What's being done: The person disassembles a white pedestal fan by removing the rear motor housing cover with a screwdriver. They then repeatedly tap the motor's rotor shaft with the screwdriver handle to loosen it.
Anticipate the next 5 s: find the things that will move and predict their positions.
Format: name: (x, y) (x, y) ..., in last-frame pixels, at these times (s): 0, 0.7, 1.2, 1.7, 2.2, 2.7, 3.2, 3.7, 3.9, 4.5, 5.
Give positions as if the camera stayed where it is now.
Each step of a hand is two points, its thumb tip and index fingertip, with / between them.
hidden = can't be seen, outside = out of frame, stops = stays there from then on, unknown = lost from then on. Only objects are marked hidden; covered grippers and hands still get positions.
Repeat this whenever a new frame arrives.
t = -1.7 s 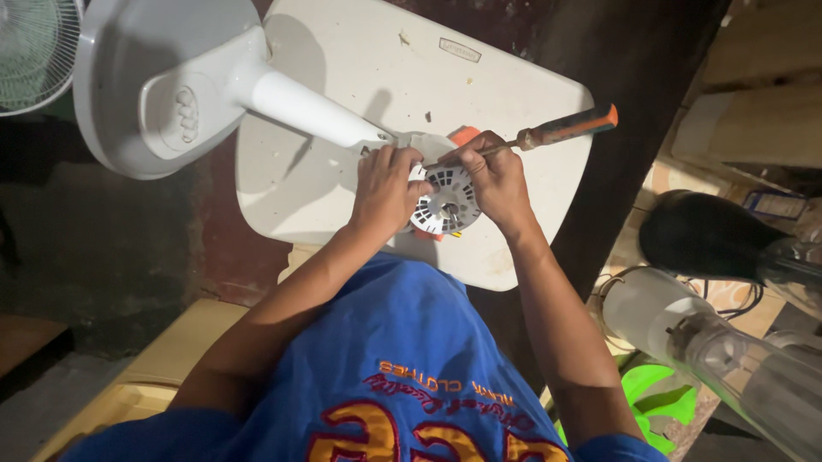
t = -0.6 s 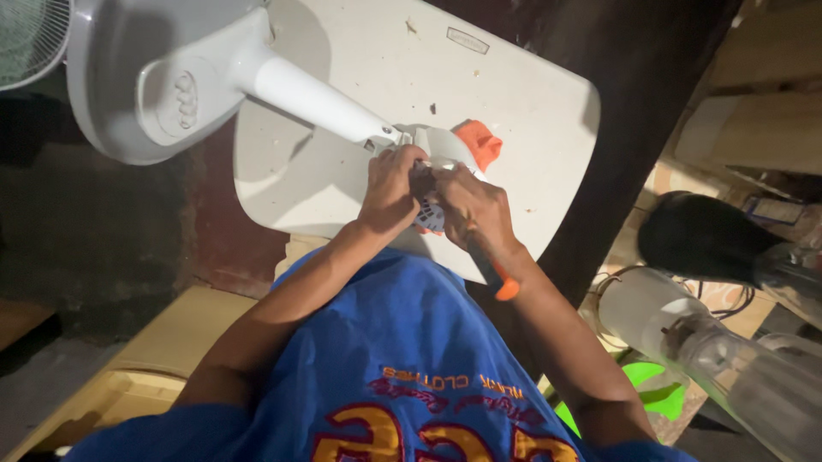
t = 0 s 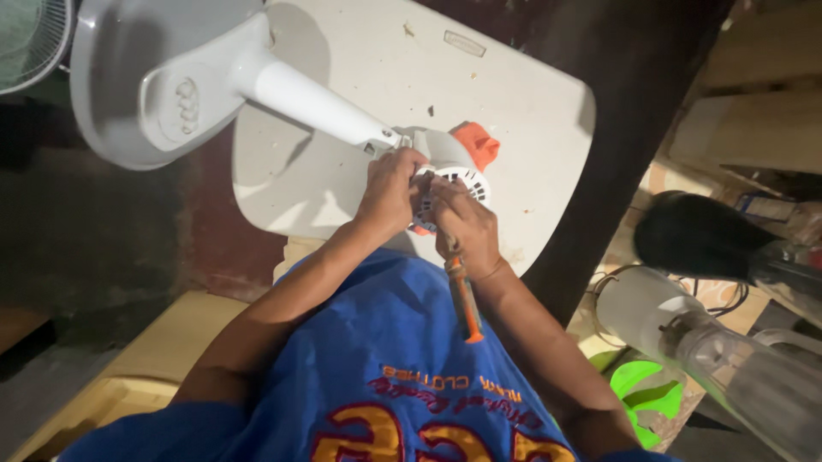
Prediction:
orange and black screwdriver: (457, 272) (478, 269) (517, 234) (568, 287) (410, 270) (385, 174) (392, 171) (437, 173) (576, 171) (582, 225) (497, 214)
left hand: (423, 181)/(422, 163) (421, 180)/(419, 163) (396, 188)/(401, 180) (401, 206)/(404, 179) (400, 207)/(410, 184) (401, 200)/(406, 184) (403, 198)/(400, 189) (401, 193)/(411, 175) (405, 192)/(409, 174) (413, 186)/(403, 168) (423, 205)/(417, 190)
right hand: (434, 208)/(434, 203) (439, 204)/(439, 194) (465, 182)/(463, 172) (494, 240)/(476, 238) (418, 258)/(417, 253) (410, 205)/(419, 196) (410, 203)/(414, 190) (443, 208)/(445, 197) (540, 192)/(515, 188) (546, 182)/(534, 169) (497, 178)/(491, 170)

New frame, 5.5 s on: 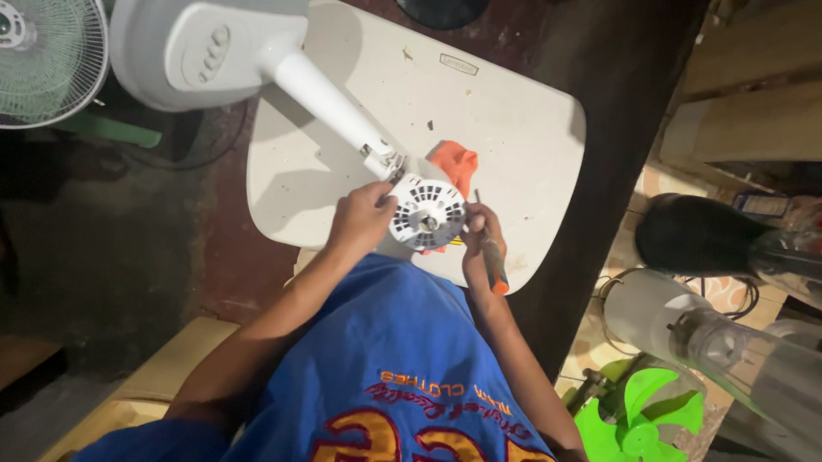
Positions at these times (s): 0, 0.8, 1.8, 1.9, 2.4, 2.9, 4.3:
orange and black screwdriver: (491, 250) (520, 99) (398, 85) (401, 84) (398, 82) (396, 76) (395, 84)
white pedestal fan with exposed motor: (319, 100) (338, 92) (358, 80) (361, 80) (363, 77) stops
left hand: (393, 197)/(392, 190) (432, 202)/(405, 184) (455, 182)/(431, 170) (460, 181)/(435, 169) (466, 179)/(440, 168) stops
right hand: (477, 218)/(468, 205) (469, 126)/(458, 136) (403, 121)/(417, 140) (406, 121)/(420, 139) (409, 114)/(424, 134) (406, 108)/(420, 133) (407, 120)/(424, 139)

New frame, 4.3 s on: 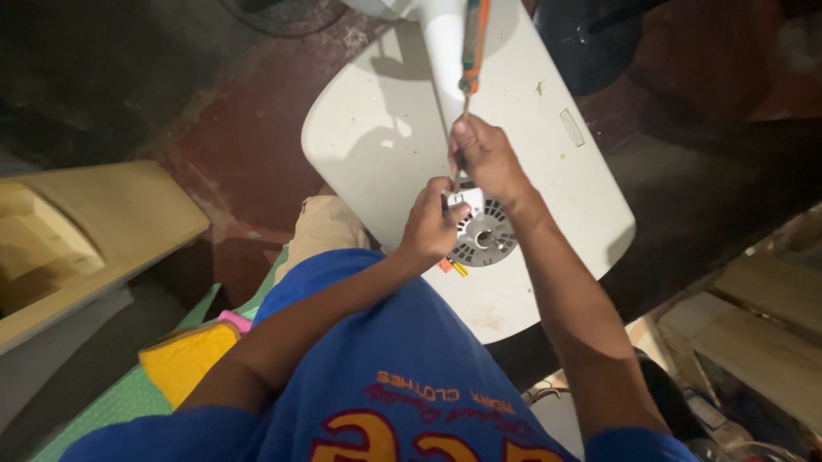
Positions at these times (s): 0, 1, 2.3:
orange and black screwdriver: (469, 87) (460, 116) (495, 92)
right hand: (457, 123)/(455, 151) (451, 161)/(455, 171) (473, 124)/(469, 149)

